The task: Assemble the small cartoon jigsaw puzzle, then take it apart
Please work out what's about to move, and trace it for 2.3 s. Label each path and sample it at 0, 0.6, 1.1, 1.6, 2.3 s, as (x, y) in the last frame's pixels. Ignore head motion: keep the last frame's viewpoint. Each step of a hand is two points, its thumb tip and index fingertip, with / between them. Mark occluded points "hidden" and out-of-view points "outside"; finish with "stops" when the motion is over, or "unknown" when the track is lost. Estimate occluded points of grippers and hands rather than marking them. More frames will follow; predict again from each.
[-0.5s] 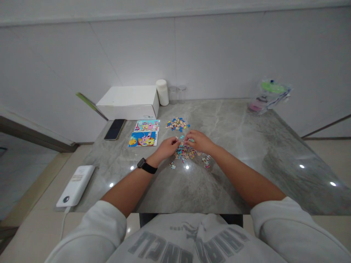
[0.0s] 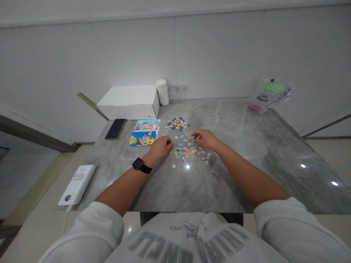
left hand: (172, 145)/(171, 145) (179, 144)/(177, 142) (176, 167)/(176, 165) (178, 158)/(180, 155) (182, 154)/(182, 151)
right hand: (195, 141)/(191, 137) (202, 148)/(201, 144) (206, 162)/(205, 157) (201, 156)/(197, 152) (191, 152)/(190, 150)

